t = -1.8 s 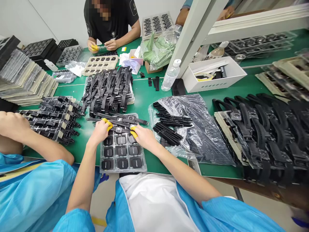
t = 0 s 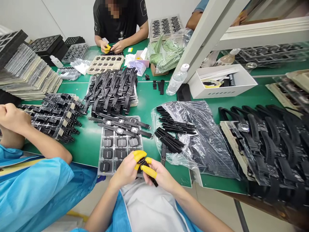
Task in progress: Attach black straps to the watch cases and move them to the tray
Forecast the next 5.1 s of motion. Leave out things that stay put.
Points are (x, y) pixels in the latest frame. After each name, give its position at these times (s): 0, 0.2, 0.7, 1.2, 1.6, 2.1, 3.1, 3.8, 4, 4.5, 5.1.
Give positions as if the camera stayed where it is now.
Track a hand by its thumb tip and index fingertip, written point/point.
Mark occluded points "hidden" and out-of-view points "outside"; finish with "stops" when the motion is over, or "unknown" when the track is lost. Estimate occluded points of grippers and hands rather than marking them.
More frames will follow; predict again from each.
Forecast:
black watch case: (141, 160) (141, 163) (142, 162) (140, 164) (135, 164) (137, 162) (140, 167) (127, 156) (119, 143) (107, 132) (109, 132)
pair of black watch straps: (151, 177) (152, 180) (152, 176) (153, 177) (154, 179) (144, 178) (151, 177) (136, 158) (126, 144) (118, 135) hidden
left hand: (136, 164)/(147, 155) (135, 166)/(147, 157) (139, 165)/(146, 155) (140, 170)/(146, 161) (139, 164)/(137, 161) (138, 164)/(142, 155) (136, 173)/(145, 163) (115, 157)/(121, 151) (102, 142)/(107, 141) (100, 129)/(100, 129) (135, 144)/(135, 145)
right hand: (142, 166)/(142, 169) (141, 169)/(141, 174) (146, 162)/(145, 169) (143, 163)/(146, 171) (144, 162)/(144, 170) (143, 166)/(144, 171) (141, 167)/(143, 170) (137, 162)/(137, 165) (130, 147)/(129, 145) (128, 137)/(128, 134) (163, 133)/(164, 130)

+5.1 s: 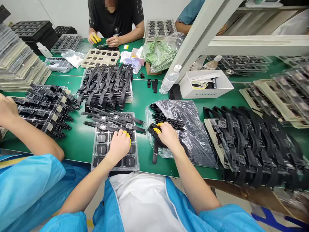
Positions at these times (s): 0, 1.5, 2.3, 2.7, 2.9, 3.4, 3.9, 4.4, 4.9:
black watch case: (121, 135) (135, 154) (130, 156) (105, 143) (130, 155) (135, 157) (137, 159) (135, 160) (125, 153)
pair of black watch straps: (155, 131) (145, 161) (147, 166) (125, 157) (139, 170) (139, 169) (139, 170) (139, 172) (137, 156)
left hand: (129, 139)/(129, 140) (130, 158)/(136, 147) (134, 157)/(134, 153) (109, 142)/(109, 140) (131, 158)/(134, 148) (131, 161)/(139, 152) (134, 162)/(141, 153) (134, 166)/(140, 156) (116, 154)/(124, 145)
right hand: (156, 129)/(157, 127) (137, 153)/(139, 158) (138, 155)/(137, 163) (139, 157)/(139, 160) (136, 159)/(136, 162) (137, 159)/(138, 163) (138, 159)/(138, 163) (136, 160)/(137, 163) (138, 159)/(139, 162)

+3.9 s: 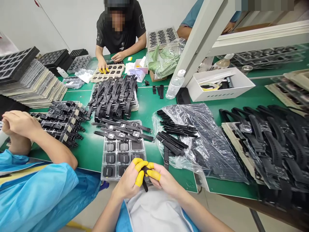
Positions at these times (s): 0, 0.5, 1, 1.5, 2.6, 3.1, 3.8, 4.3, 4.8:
black watch case: (144, 169) (143, 171) (133, 163) (136, 146) stops
pair of black watch straps: (146, 182) (146, 184) (144, 166) (144, 149) (148, 150) stops
black watch case: (124, 147) (124, 147) (124, 147) (124, 147) (124, 146) (124, 154) (143, 165) (144, 164) (141, 165)
pair of black watch straps: hidden hidden hidden hidden (175, 143) (181, 154) (153, 179) (155, 175) (154, 176)
left hand: (142, 173)/(149, 164) (142, 177)/(148, 166) (124, 163)/(131, 155) (125, 139)/(127, 140) (122, 148)/(123, 147) (126, 155)/(125, 153) (139, 168)/(148, 159) (140, 169)/(147, 156) (141, 169)/(144, 157)
right hand: (145, 170)/(147, 173) (143, 171)/(146, 174) (147, 170)/(148, 173) (151, 148)/(151, 149) (182, 144)/(180, 142) (178, 151)/(178, 150) (146, 169)/(146, 176) (148, 164)/(151, 170) (148, 165)/(149, 172)

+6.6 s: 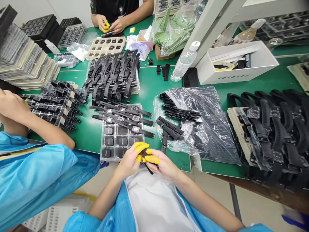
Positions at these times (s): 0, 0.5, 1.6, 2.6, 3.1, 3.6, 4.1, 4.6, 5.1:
black watch case: (143, 153) (144, 151) (142, 153) (121, 134) (122, 129) stops
pair of black watch straps: (148, 166) (146, 162) (145, 161) (131, 136) hidden hidden hidden hidden hidden
black watch case: (109, 131) (109, 131) (109, 131) (108, 131) (108, 131) (109, 131) (107, 132) (131, 145) (142, 154)
pair of black watch straps: hidden hidden hidden hidden (167, 126) (172, 126) (183, 129) (162, 160) (150, 165)
left hand: (139, 156)/(150, 146) (140, 154)/(149, 145) (139, 158)/(145, 147) (108, 132)/(114, 132) (109, 132)/(110, 130) (109, 134)/(110, 131) (106, 135)/(109, 131) (133, 146)/(135, 142) (136, 157)/(148, 148)
right hand: (145, 156)/(146, 160) (147, 153)/(148, 156) (142, 152)/(145, 156) (137, 138)/(135, 135) (166, 128)/(167, 122) (176, 127)/(176, 126) (182, 130)/(185, 128) (161, 160)/(157, 159) (144, 156)/(143, 163)

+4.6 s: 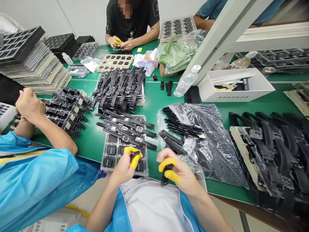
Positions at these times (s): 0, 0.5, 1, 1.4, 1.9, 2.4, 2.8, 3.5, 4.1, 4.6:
black watch case: (135, 155) (146, 166) (145, 165) (146, 164) (141, 163) (134, 153) (148, 163) (145, 167) (140, 168) (118, 143)
pair of black watch straps: (166, 174) (153, 179) (154, 177) (155, 177) (156, 176) (142, 167) (146, 175) (149, 176) (149, 176) (127, 146)
left hand: (136, 157)/(138, 152) (138, 169)/(151, 161) (140, 167)/(150, 160) (142, 169)/(150, 159) (142, 167)/(144, 160) (134, 155)/(135, 147) (141, 166)/(151, 158) (141, 172)/(147, 161) (139, 175)/(146, 162) (104, 143)/(109, 143)
right hand: (166, 174)/(160, 173) (147, 169)/(146, 176) (148, 166)/(146, 173) (150, 164)/(150, 172) (149, 163)/(147, 167) (149, 164)/(149, 167) (148, 166)/(148, 169) (145, 167)/(147, 170) (142, 168)/(142, 172) (132, 153)/(131, 152)

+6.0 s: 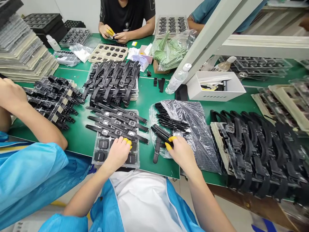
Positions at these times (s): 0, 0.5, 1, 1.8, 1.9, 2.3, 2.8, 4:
black watch case: (129, 145) (137, 151) (139, 157) (137, 158) (134, 157) (114, 145) (140, 156) (140, 157)
pair of black watch straps: (163, 136) (146, 167) (147, 170) (148, 171) (149, 170) (132, 158) (142, 171) (142, 170)
left hand: (129, 146)/(130, 148) (135, 156)/(141, 149) (136, 160)/(144, 152) (137, 162)/(142, 154) (137, 160)/(139, 153) (118, 144)/(118, 142) (136, 161)/(143, 152) (137, 159)/(144, 152)
right hand: (169, 144)/(168, 142) (142, 153)/(141, 158) (142, 158)/(142, 164) (142, 158)/(142, 165) (142, 157)/(142, 163) (141, 160)/(141, 170) (141, 159)/(142, 165) (143, 160)/(144, 165)

